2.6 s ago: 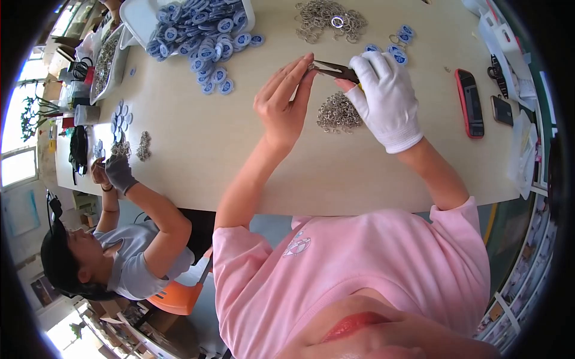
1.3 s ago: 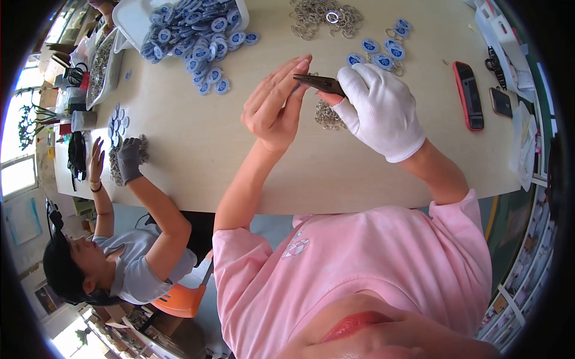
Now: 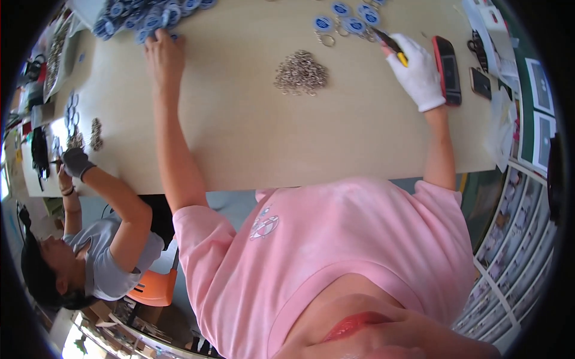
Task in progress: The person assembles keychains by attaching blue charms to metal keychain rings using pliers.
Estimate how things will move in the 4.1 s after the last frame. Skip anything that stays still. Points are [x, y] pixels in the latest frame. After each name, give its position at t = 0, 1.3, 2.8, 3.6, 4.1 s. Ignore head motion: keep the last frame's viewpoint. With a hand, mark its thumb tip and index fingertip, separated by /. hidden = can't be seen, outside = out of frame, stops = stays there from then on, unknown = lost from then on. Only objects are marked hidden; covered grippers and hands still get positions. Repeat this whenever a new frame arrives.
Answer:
yellow-handled pliers: [392, 46] [350, 40] [354, 39] [352, 47] outside
round blue charm: hidden [310, 58] [311, 54] [313, 61] [289, 49]
left hand: [183, 38]/[166, 37] [317, 60]/[320, 58] [315, 53]/[323, 52] [331, 71]/[322, 61] [305, 51]/[302, 45]
right hand: [384, 51]/[391, 39] [332, 58]/[331, 57] [336, 48]/[333, 39] [336, 61]/[334, 43] outside

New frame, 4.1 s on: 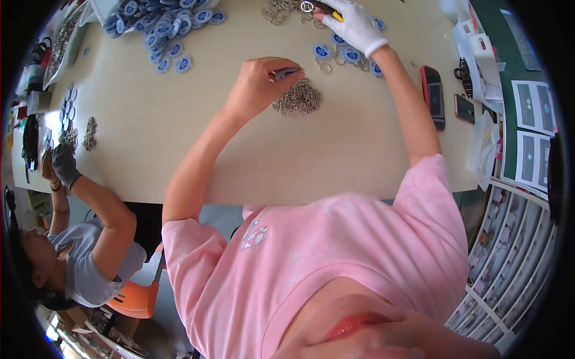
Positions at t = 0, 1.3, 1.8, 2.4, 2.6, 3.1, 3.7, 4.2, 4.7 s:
yellow-handled pliers: [327, 10] [306, 7] [304, 7] [309, 6] [324, 12] [300, 48] [297, 56] [300, 65] [316, 58]
round blue charm: [286, 73] [276, 50] [275, 50] [274, 50] [269, 47] [264, 51] [265, 57] [269, 64] [288, 55]
metal keyring with chain: [307, 7] [287, 21] [286, 20] [289, 19] [296, 25] [279, 57] [277, 64] [278, 71] [299, 73]
left hand: [300, 76]/[298, 70] [285, 50]/[283, 39] [283, 49]/[280, 38] [282, 48]/[282, 39] [276, 45]/[275, 35] [273, 48]/[270, 39] [273, 52]/[270, 41] [274, 60]/[274, 47] [296, 63]/[300, 40]
right hand: [320, 21]/[317, 4] [292, 20]/[293, 24] [290, 18]/[291, 24] [295, 22]/[296, 23] [308, 25]/[310, 23] [303, 56]/[303, 37] [302, 67]/[309, 53] [302, 73]/[314, 58] [319, 65]/[330, 58]

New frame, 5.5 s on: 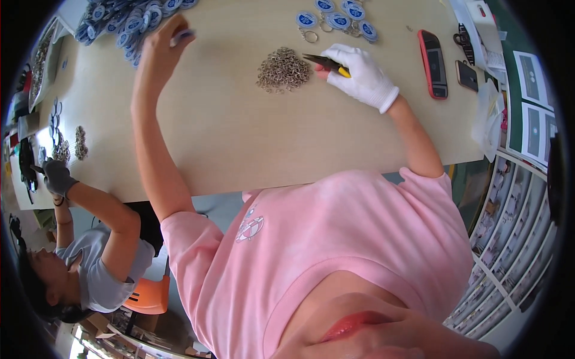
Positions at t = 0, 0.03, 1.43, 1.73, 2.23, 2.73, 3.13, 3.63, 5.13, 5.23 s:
yellow-handled pliers: [330, 65] [330, 65] [309, 28] outside outside outside outside [294, 18] [268, 30] [266, 31]
round blue charm: [183, 35] [199, 29] [277, 45] [252, 35] [244, 31] [249, 30] [246, 30] [238, 27] [236, 32] [234, 34]
metal keyring with chain: hidden hidden hidden hidden outside outside outside [261, 20] hidden hidden
left hand: [185, 38]/[179, 32] [197, 35]/[191, 30] [289, 48]/[284, 44] [269, 34]/[268, 27] [260, 30]/[261, 22] [264, 30]/[263, 20] [262, 28]/[261, 18] [251, 25]/[250, 15] [247, 30]/[241, 24] [246, 31]/[239, 25]
right hand: [323, 73]/[323, 59] [322, 73]/[323, 58] [297, 42]/[299, 40] outside outside outside/[280, 1] outside [299, 24]/[295, 2] [279, 36]/[290, 28] [277, 33]/[290, 30]

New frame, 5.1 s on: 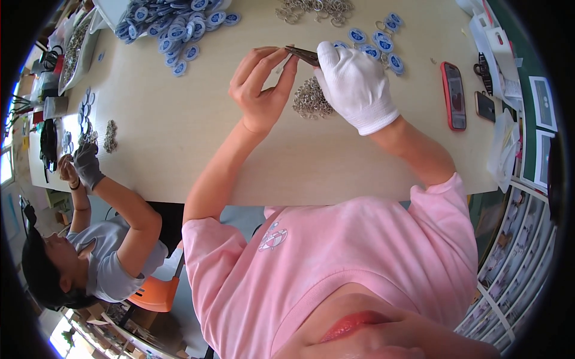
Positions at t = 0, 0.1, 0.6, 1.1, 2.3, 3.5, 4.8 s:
yellow-handled pliers: [310, 57] [308, 58] [401, 56] [342, 99] [327, 119] [347, 57] [319, 10]
round blue charm: [287, 59] [284, 61] [389, 46] hidden hidden hidden hidden
round blue charm: [191, 53] [191, 53] [202, 52] [212, 51] [276, 49] [305, 74] [295, 64]
left hand: [291, 56]/[287, 51] [291, 57]/[285, 51] [196, 52]/[191, 43] [206, 58]/[208, 42] [286, 53]/[286, 45] [321, 73]/[322, 74] [307, 67]/[303, 61]
right hand: [319, 64]/[330, 58] [317, 62]/[329, 60] [396, 61]/[400, 51] [335, 106]/[336, 89] [321, 131]/[322, 110] [329, 74]/[334, 68] [324, 14]/[319, 2]

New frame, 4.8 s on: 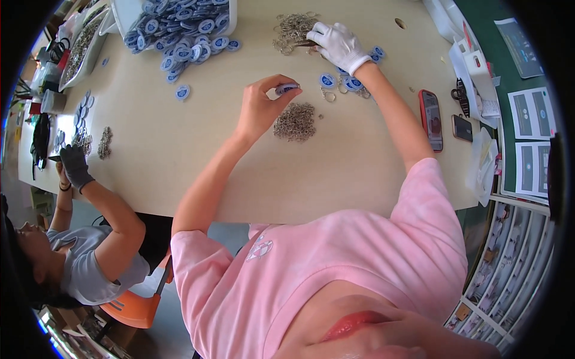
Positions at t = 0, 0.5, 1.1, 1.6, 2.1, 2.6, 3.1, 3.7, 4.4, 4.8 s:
yellow-handled pliers: [311, 42] [322, 43] [325, 67] [321, 51] [318, 51] [318, 49] [314, 48] [332, 73] [293, 89] [291, 90]
round blue charm: [287, 88] [287, 90] [284, 85] [285, 85] [284, 82] [283, 81] [283, 82] [269, 76] [260, 95] [261, 97]
metal keyring with chain: hidden [309, 59] [307, 75] [302, 64] [299, 65] [298, 63] [295, 62] [279, 70] [280, 94] [282, 97]
left hand: [297, 92]/[293, 86] [297, 91]/[292, 86] [297, 86]/[294, 83] [296, 86]/[291, 81] [296, 84]/[290, 80] [294, 82]/[287, 77] [294, 82]/[287, 78] [278, 76]/[272, 72] [277, 86]/[268, 83] [276, 87]/[264, 85]
right hand: [315, 46]/[312, 35] [311, 52]/[312, 57] [310, 72]/[314, 69] [306, 60]/[307, 61] [303, 58]/[304, 61] [303, 56]/[305, 59] [300, 56]/[302, 58] [322, 99]/[322, 78] [307, 102]/[305, 77] [297, 103]/[303, 82]

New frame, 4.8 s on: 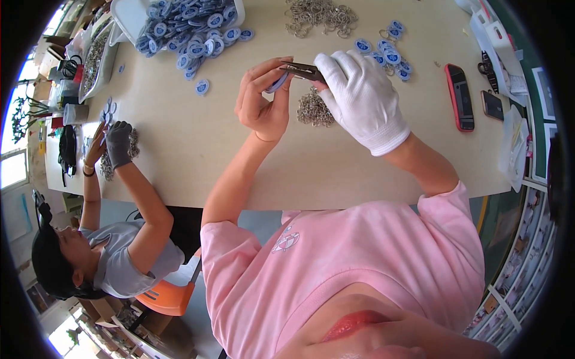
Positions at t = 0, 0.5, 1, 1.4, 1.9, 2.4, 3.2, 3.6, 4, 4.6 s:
yellow-handled pliers: [308, 72] [312, 77] [315, 79] [318, 80] [363, 57] [372, 86] [339, 76] [345, 51] [344, 45] [341, 48]
round blue charm: [278, 82] [284, 84] [284, 84] [283, 84] [344, 59] hidden hidden hidden hidden hidden
round blue charm: [202, 87] [202, 87] [202, 87] [202, 87] [202, 87] [216, 85] [293, 68] [310, 71] [311, 69] [307, 73]
metal keyring with chain: [299, 80] [302, 84] [305, 89] [308, 88] [349, 75] hidden hidden hidden hidden hidden
left hand: [292, 71]/[279, 70] [296, 75]/[287, 70] [296, 77]/[290, 70] [297, 75]/[289, 70] [295, 71]/[289, 49] [220, 79]/[210, 78] [295, 64]/[294, 58] [314, 68]/[316, 69] [321, 67]/[319, 68] [321, 67]/[316, 69]
right hand: [316, 84]/[320, 62] [321, 88]/[333, 75] [323, 89]/[334, 70] [323, 92]/[338, 78] [363, 67]/[372, 60] [368, 91]/[368, 81] [337, 89]/[337, 82] [332, 65]/[331, 62] [327, 55]/[328, 52] [325, 59]/[324, 56]

